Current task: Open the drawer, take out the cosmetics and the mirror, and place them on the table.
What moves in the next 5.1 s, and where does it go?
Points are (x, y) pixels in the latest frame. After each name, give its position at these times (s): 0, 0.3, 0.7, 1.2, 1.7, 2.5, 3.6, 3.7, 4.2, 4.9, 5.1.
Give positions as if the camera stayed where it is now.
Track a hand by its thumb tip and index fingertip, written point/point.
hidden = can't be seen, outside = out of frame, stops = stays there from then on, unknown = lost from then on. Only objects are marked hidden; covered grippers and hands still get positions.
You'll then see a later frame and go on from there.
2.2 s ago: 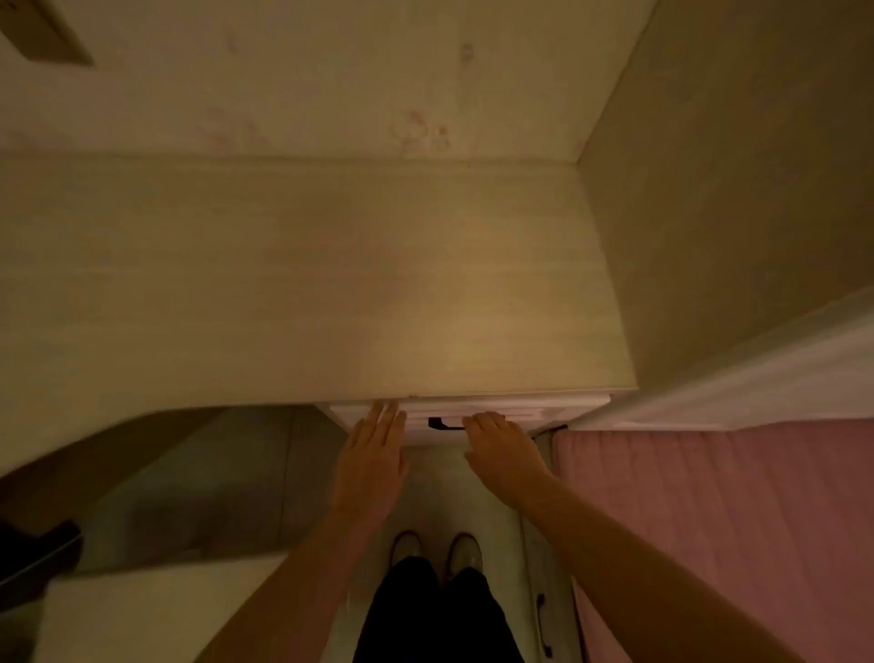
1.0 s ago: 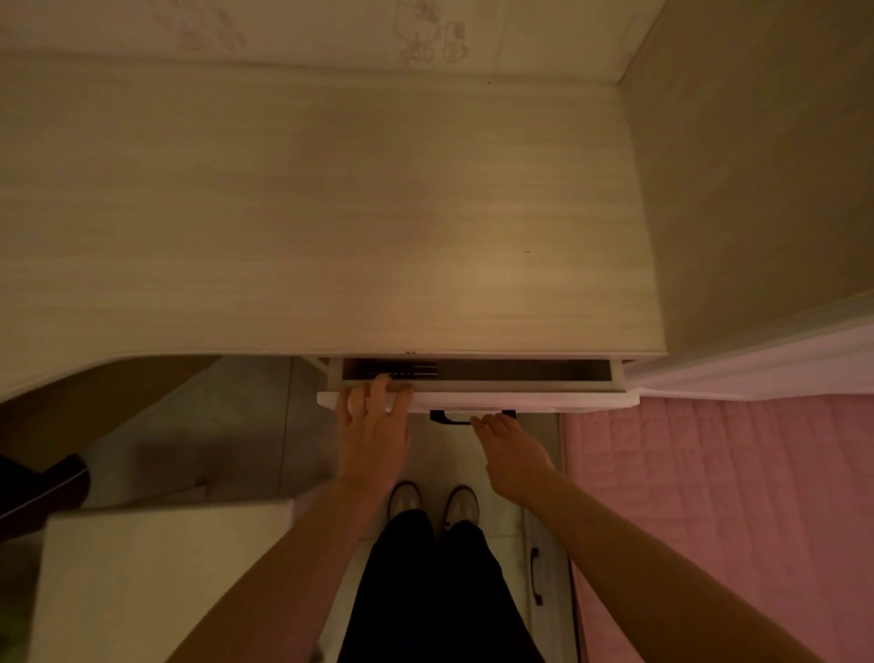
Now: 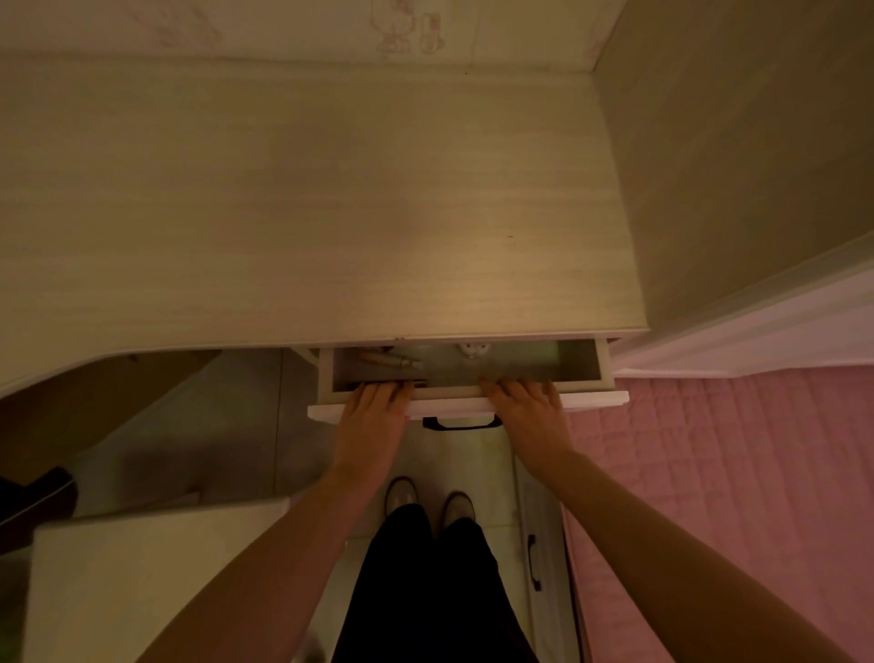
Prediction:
white drawer with black handle: (466, 385) (467, 392) (467, 414) (469, 435) stops
round silver mirror with ring: hidden (426, 366) (426, 366) (426, 366) (426, 366) (430, 410) (420, 434) (419, 436) (399, 458) (336, 331) (311, 274)
blue and gold patterned compact: hidden hidden (486, 390) (486, 390) (486, 390) (472, 371) (485, 401) (488, 408) (504, 442) (419, 332) (384, 278)
left hand: (396, 429)/(404, 391) (397, 462)/(405, 420) (397, 519)/(406, 476) (404, 559)/(411, 522) (417, 483)/(410, 488) (436, 423)/(410, 389) unknown
right hand: (513, 426)/(488, 382) (518, 448)/(488, 401) (528, 493)/(491, 448) (526, 535)/(493, 497) (510, 492)/(507, 479) (467, 378)/(489, 351) (486, 400)/(492, 373) (492, 410)/(495, 380) (503, 439)/(506, 397) (430, 336)/(440, 300) (395, 283)/(406, 250)

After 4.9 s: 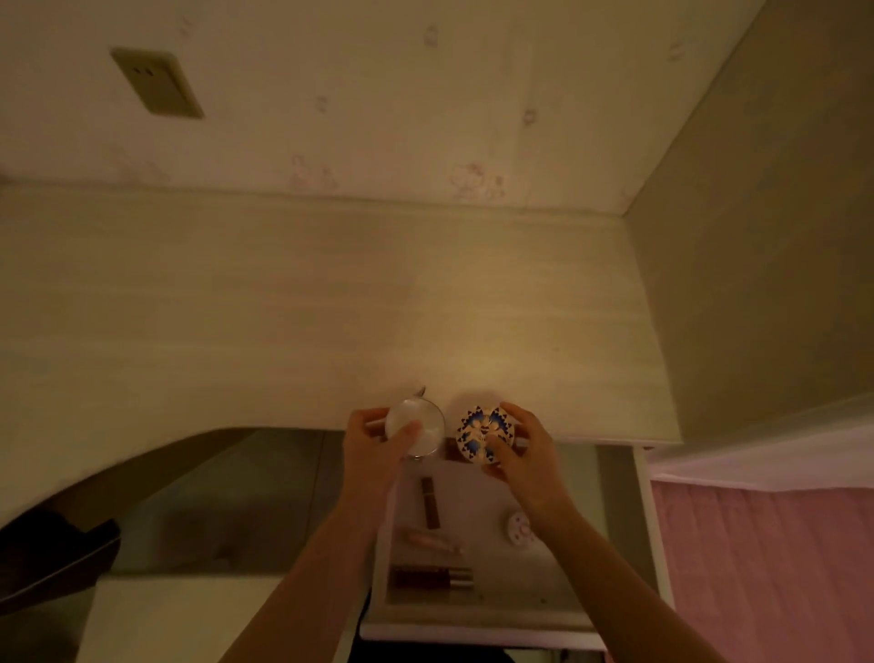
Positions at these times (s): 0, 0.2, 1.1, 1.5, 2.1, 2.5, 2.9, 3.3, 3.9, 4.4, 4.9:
round silver mirror with ring: (415, 427) (397, 377) (373, 313) (371, 315) (375, 306) stops
blue and gold patterned compact: (485, 435) (459, 388) (424, 315) (430, 317) (422, 306) stops
square brown eyeshadow palette: (455, 450) (455, 450) (455, 450) (455, 450) (455, 450) (455, 450) (455, 450) (455, 450) (460, 447) (477, 469) (474, 501)
left hand: (418, 424)/(392, 412) (399, 377)/(376, 365) (375, 311)/(353, 303) (374, 313)/(356, 305) (374, 305)/(354, 297) (365, 338)/(357, 322) (420, 447)/(416, 431) (457, 503)/(454, 490) (463, 445)/(439, 433) (484, 479)/(468, 458) (478, 505)/(460, 481)
right hand: (491, 437)/(499, 406) (464, 389)/(473, 361) (427, 315)/(428, 290) (413, 333)/(437, 292) (408, 313)/(440, 279) (460, 355)/(466, 336) (527, 461)/(523, 437) (540, 523)/(539, 499) (510, 522)/(532, 513) (506, 533)/(524, 510) (509, 543)/(528, 515)

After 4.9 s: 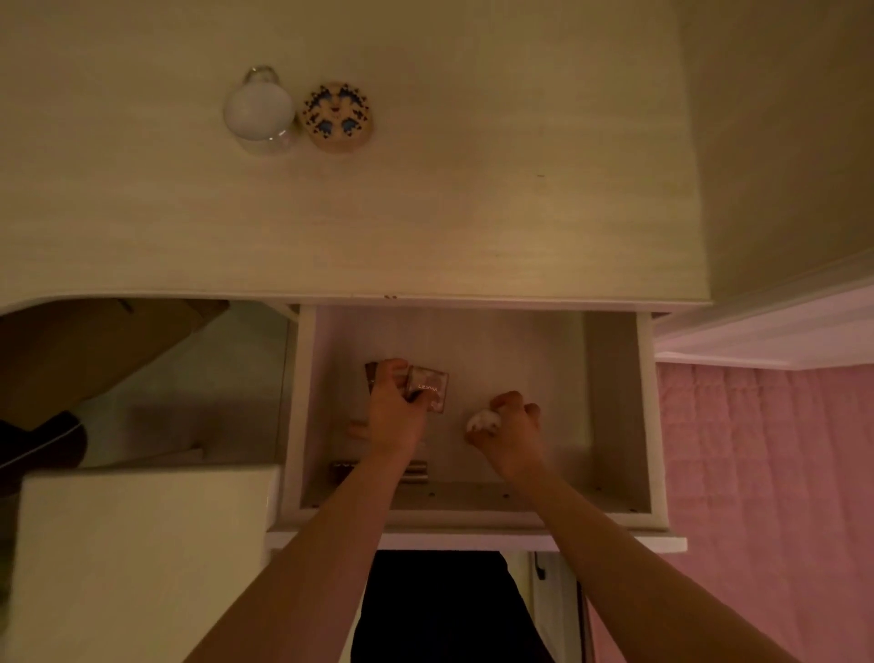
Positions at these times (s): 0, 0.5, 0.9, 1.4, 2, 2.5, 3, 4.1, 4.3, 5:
square brown eyeshadow palette: (426, 388) (367, 382) (286, 291) (259, 201) (262, 204) (276, 186) (267, 178) stops
small white floral round case: (485, 427) (471, 391) (388, 285) (335, 196) (327, 187) (328, 180) (327, 170) stops
peach cosmetic tube: (363, 431) (363, 431) (363, 431) (363, 431) (363, 431) (363, 431) (363, 431) (363, 431) (401, 437) (433, 426)
left hand: (431, 393)/(410, 366) (369, 388)/(342, 358) (286, 294)/(255, 263) (257, 201)/(234, 173) (264, 214)/(243, 181) (286, 210)/(276, 174) (273, 215)/(268, 184) (374, 397)/(377, 372) (375, 392)/(366, 369) (376, 390)/(377, 370)
right hand: (468, 435)/(494, 403) (441, 397)/(469, 360) (360, 284)/(389, 253) (301, 194)/(342, 163) (297, 181)/(332, 149) (300, 191)/(339, 141) (310, 191)/(351, 143) (406, 445)/(414, 429) (399, 442)/(408, 429) (453, 427)/(448, 401)

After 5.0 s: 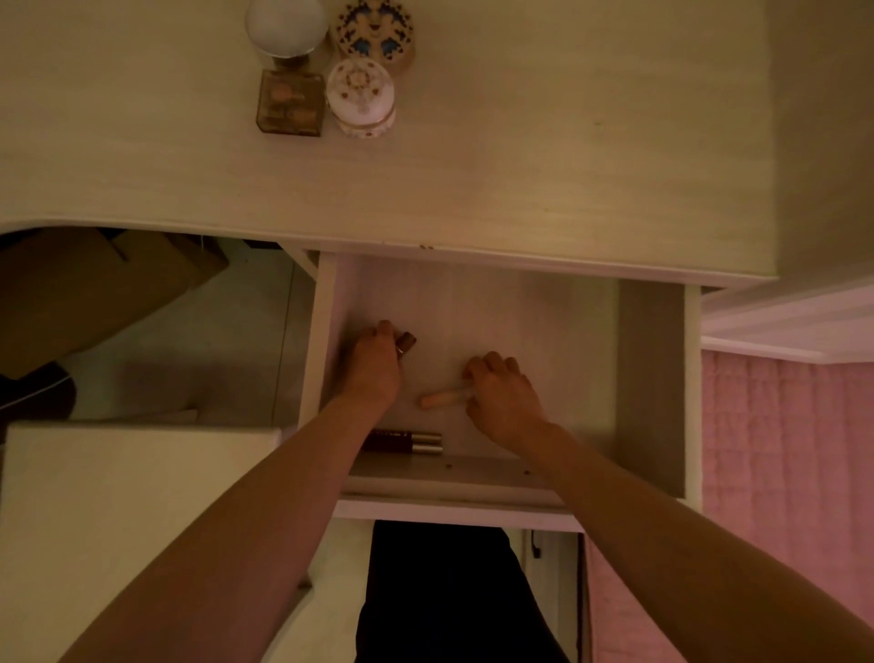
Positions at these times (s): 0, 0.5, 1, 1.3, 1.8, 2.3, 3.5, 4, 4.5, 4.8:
brown lipstick: (402, 346) (400, 344) (414, 410) (413, 408) (411, 344) (398, 356) (438, 417) (471, 266) (485, 115) (483, 71)
peach cosmetic tube: (451, 396) (447, 394) (446, 428) (442, 422) (406, 421) (408, 438) (585, 417) (610, 281) (587, 135) (576, 105)
slim dark red pencil with metallic cap: (399, 436) (399, 436) (403, 436) (398, 415) (426, 354) (421, 344) (464, 393) (500, 254) (507, 112) (495, 102)
slim reddish-brown pencil with silver cap: (399, 448) (399, 448) (399, 448) (399, 448) (383, 447) (400, 451) (565, 404) (596, 256) (575, 110) (560, 89)
left hand: (393, 355)/(393, 334) (401, 363)/(397, 338) (409, 425)/(405, 414) (407, 408)/(406, 403) (426, 355)/(418, 348) (428, 335)/(430, 329) (470, 380)/(479, 369) (507, 231)/(512, 224) (518, 95)/(519, 93) (510, 74)/(499, 80)
right hand: (473, 398)/(468, 372) (451, 405)/(457, 394) (442, 445)/(441, 426) (445, 435)/(440, 423) (402, 441)/(403, 426) (408, 449)/(415, 440) (552, 398)/(546, 385) (593, 235)/(579, 228) (562, 98)/(557, 94) (546, 72)/(549, 83)

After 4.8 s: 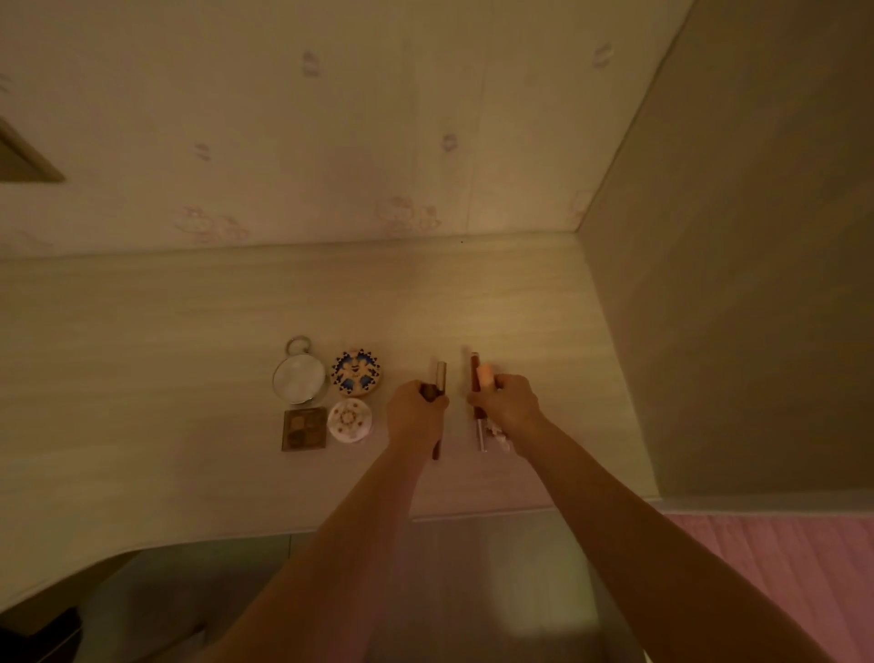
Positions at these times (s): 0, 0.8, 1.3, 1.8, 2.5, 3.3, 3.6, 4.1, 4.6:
white drawer with black handle: (457, 604) (457, 604) (457, 604) (457, 604) (457, 604) (485, 614) (484, 606) (480, 571) (477, 551)
brown lipstick: (427, 396) (422, 401) (416, 401) (413, 399) (412, 408) stops
peach cosmetic tube: (492, 403) (487, 415) (457, 415) (453, 407) stops
slim dark red pencil with metallic cap: (438, 410) (428, 425) stops
slim reddish-brown pencil with silver cap: (478, 401) (436, 417) stops
left hand: (444, 395)/(439, 397) (431, 415)/(424, 392) (417, 406)/(413, 398) (410, 409)/(409, 401) outside/(439, 628) outside outside outside/(443, 647) (424, 603)/(431, 586)
right hand: (467, 394)/(471, 393) (473, 385)/(475, 412) (451, 381)/(459, 407) (464, 404)/(467, 403) outside/(500, 634) outside outside outside/(505, 633) (530, 612)/(508, 582)

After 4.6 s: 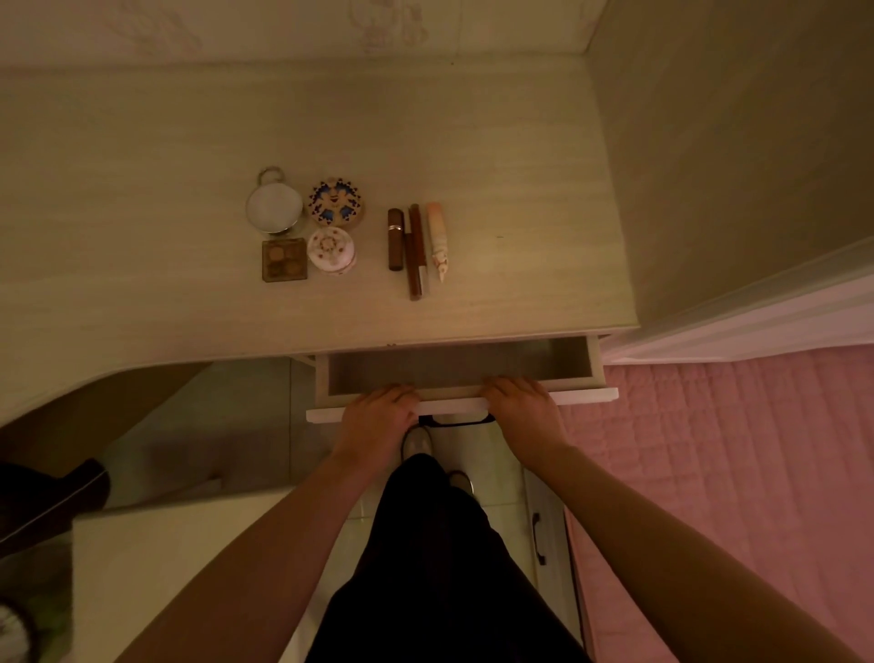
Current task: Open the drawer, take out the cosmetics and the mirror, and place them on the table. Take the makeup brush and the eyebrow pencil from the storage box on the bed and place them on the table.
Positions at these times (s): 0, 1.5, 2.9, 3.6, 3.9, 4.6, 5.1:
white drawer with black handle: (460, 383) (458, 366) (457, 354) (459, 357) (459, 357) (459, 357) hidden
left hand: (410, 418)/(416, 405) (378, 373)/(393, 374) (379, 351)/(391, 350) (497, 444)/(498, 425) (561, 493)/(568, 463) (604, 576)/(629, 559) outside
right hand: (506, 426)/(487, 402) (538, 370)/(530, 362) (537, 353)/(532, 342) (584, 481)/(577, 463) (609, 560)/(613, 532) (594, 660)/(636, 657) outside

